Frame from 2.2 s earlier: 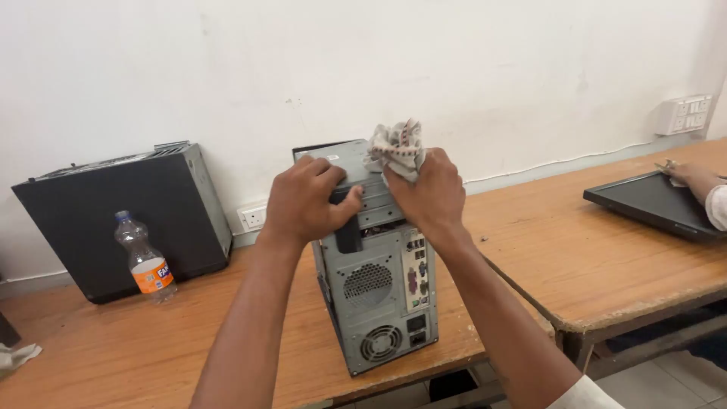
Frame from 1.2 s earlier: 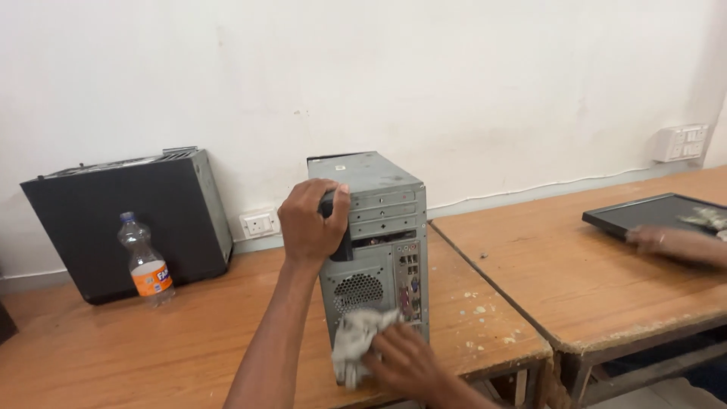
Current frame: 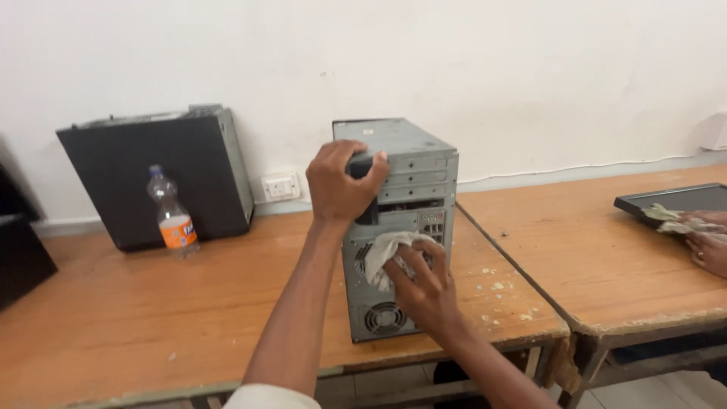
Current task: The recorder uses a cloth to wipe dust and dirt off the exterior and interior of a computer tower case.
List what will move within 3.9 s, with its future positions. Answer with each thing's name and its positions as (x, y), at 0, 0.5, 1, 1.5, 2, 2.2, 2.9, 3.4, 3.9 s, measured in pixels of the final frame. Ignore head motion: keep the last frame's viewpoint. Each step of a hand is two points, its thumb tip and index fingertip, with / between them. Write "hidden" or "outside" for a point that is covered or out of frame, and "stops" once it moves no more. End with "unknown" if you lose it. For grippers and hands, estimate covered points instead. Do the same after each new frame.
light grey cloth with patterned edge: (394, 254) (440, 198) (420, 248) (412, 239) (390, 306) (396, 229) (383, 306) (385, 318) (398, 337)
right hand: (403, 265)/(389, 256) (441, 201)/(445, 193) (432, 263)/(430, 240) (422, 254)/(417, 239) (401, 313)/(385, 306) (405, 251)/(397, 236) (402, 324)/(387, 311) (402, 327)/(389, 319) (411, 369)/(397, 342)

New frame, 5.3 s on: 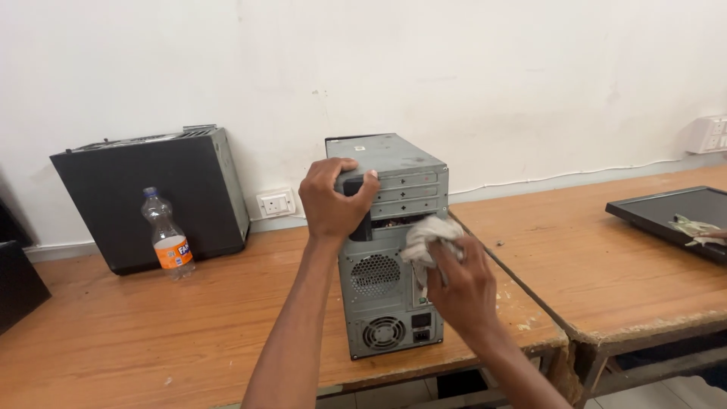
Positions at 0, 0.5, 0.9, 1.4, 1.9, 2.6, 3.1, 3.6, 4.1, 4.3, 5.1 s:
light grey cloth with patterned edge: (429, 241) (429, 323) (429, 240) (427, 320) (416, 249) (396, 234) (377, 337) (379, 316) (365, 252) (367, 289) (455, 265)
right hand: (430, 260)/(430, 240) (436, 341)/(432, 317) (431, 259)/(432, 238) (436, 338)/(431, 317) (415, 272)/(415, 248) (395, 256)/(393, 238) (391, 354)/(381, 342) (383, 326)/(377, 317) (369, 266)/(362, 253) (375, 306)/(365, 295) (449, 278)/(454, 268)

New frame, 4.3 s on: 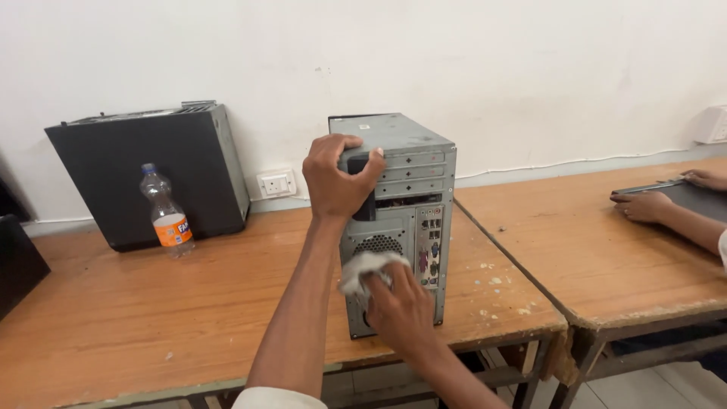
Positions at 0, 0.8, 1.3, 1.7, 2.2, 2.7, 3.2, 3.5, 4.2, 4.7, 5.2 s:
grey and black computer tower case with open sides: (393, 225) (394, 226) (393, 226) (397, 226) (397, 227) (399, 228) (405, 229) (403, 230) (400, 230) (399, 230) (411, 233)
light grey cloth with patterned edge: (368, 270) (457, 248) (453, 223) (448, 297) (466, 269) (462, 203) (470, 155) (453, 151) (451, 156) (426, 156) (364, 163)
left hand: (375, 151)/(360, 146) (376, 152)/(361, 147) (377, 152)/(360, 146) (377, 152)/(361, 147) (376, 154)/(362, 148) (378, 154)/(362, 147) (378, 155)/(364, 147) (381, 155)/(364, 147) (359, 155)/(350, 146) (336, 149)/(326, 134) (311, 148)/(308, 128)
right hand: (375, 288)/(366, 276) (451, 261)/(456, 251) (458, 233)/(461, 229) (452, 306)/(458, 288) (465, 280)/(473, 264) (458, 202)/(455, 201) (471, 144)/(457, 138) (429, 151)/(437, 150) (430, 142)/(438, 137) (403, 160)/(416, 145) (349, 186)/(371, 149)

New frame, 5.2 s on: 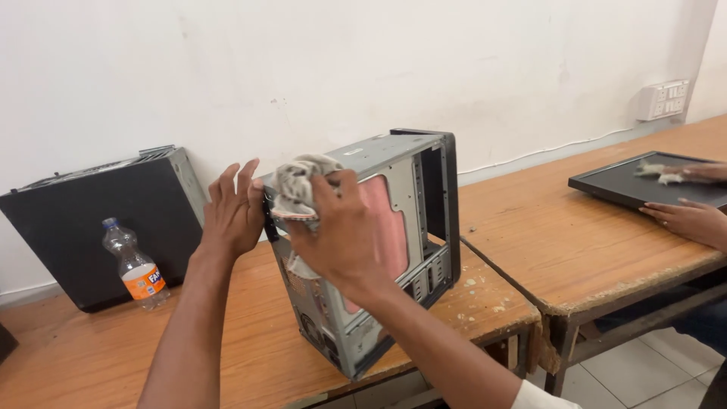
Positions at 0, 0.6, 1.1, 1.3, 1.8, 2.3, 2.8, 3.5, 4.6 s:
grey and black computer tower case with open sides: (363, 252) (358, 251) (350, 252) (350, 252) (357, 253) (357, 247) (351, 251) stops
light grey cloth with patterned edge: (302, 193) (387, 158) (400, 243) (399, 231) (399, 255) (372, 191) (386, 246) (385, 269) (360, 299)
left hand: (258, 183)/(255, 164) (276, 168)/(274, 169) (314, 178)/(293, 188) (309, 174)/(293, 185) (286, 177)/(267, 183) (267, 170)/(261, 183) (254, 175)/(254, 190) (251, 173)/(252, 191) (247, 178)/(249, 190)
right hand: (289, 217)/(308, 179) (361, 174)/(394, 149) (390, 249)/(396, 237) (404, 203)/(402, 211) (397, 238)/(408, 254) (376, 214)/(366, 192) (387, 233)/(383, 229) (381, 289)/(378, 272) (354, 322)/(353, 295)

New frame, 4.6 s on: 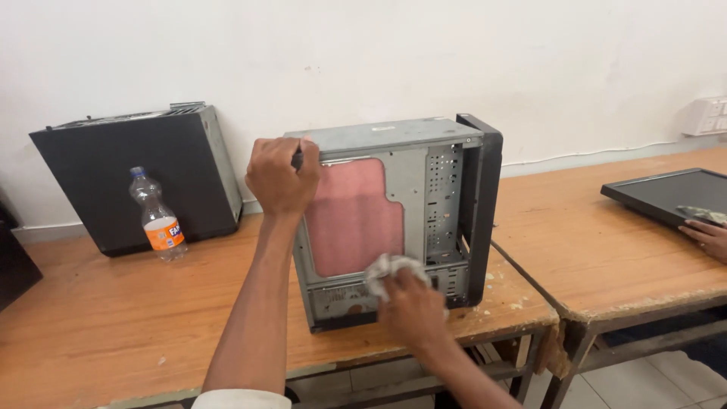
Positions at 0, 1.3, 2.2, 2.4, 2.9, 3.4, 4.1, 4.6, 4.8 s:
light grey cloth with patterned edge: (393, 274) (417, 206) (494, 189) (440, 190) (435, 175) (400, 164) (419, 168) (427, 277) (513, 177)
right hand: (385, 294)/(386, 268) (425, 220)/(427, 195) (501, 175)/(517, 162) (431, 203)/(452, 176) (438, 172)/(458, 185) (386, 186)/(403, 159) (417, 191)/(421, 168) (437, 288)/(420, 265) (513, 173)/(542, 141)

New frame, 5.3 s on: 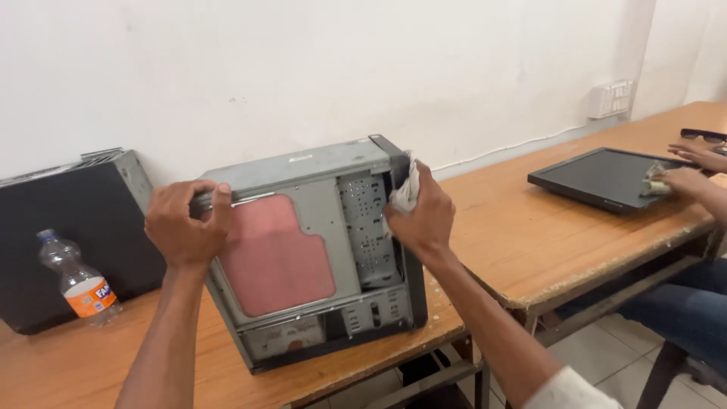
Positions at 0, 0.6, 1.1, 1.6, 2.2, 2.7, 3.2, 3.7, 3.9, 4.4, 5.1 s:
grey and black computer tower case with open sides: (318, 252) (301, 247) (295, 247) (287, 255) (297, 252) (291, 247) (318, 251) (319, 252) (314, 251) (318, 248) (313, 253)
light grey cloth with patterned edge: (406, 191) (373, 226) (359, 181) (360, 156) (380, 146) (374, 146) (368, 165) (340, 182) (339, 202) (361, 124) (346, 199)
left hand: (220, 187)/(213, 189) (350, 218)/(321, 171) (382, 221)/(325, 166) (383, 208)/(327, 167) (375, 207)/(327, 171) (372, 202)/(324, 170) (324, 218)/(282, 174) (300, 186)/(273, 178) (294, 188)/(271, 180) (284, 179)/(272, 178) (294, 185)/(268, 180)
right hand: (389, 205)/(411, 161) (357, 231)/(386, 199) (350, 204)/(347, 153) (351, 153)/(350, 151) (363, 139)/(368, 144) (365, 135)/(357, 142) (360, 150)/(356, 155) (328, 190)/(357, 154) (332, 227)/(343, 188) (355, 90)/(363, 84) (329, 208)/(338, 193)

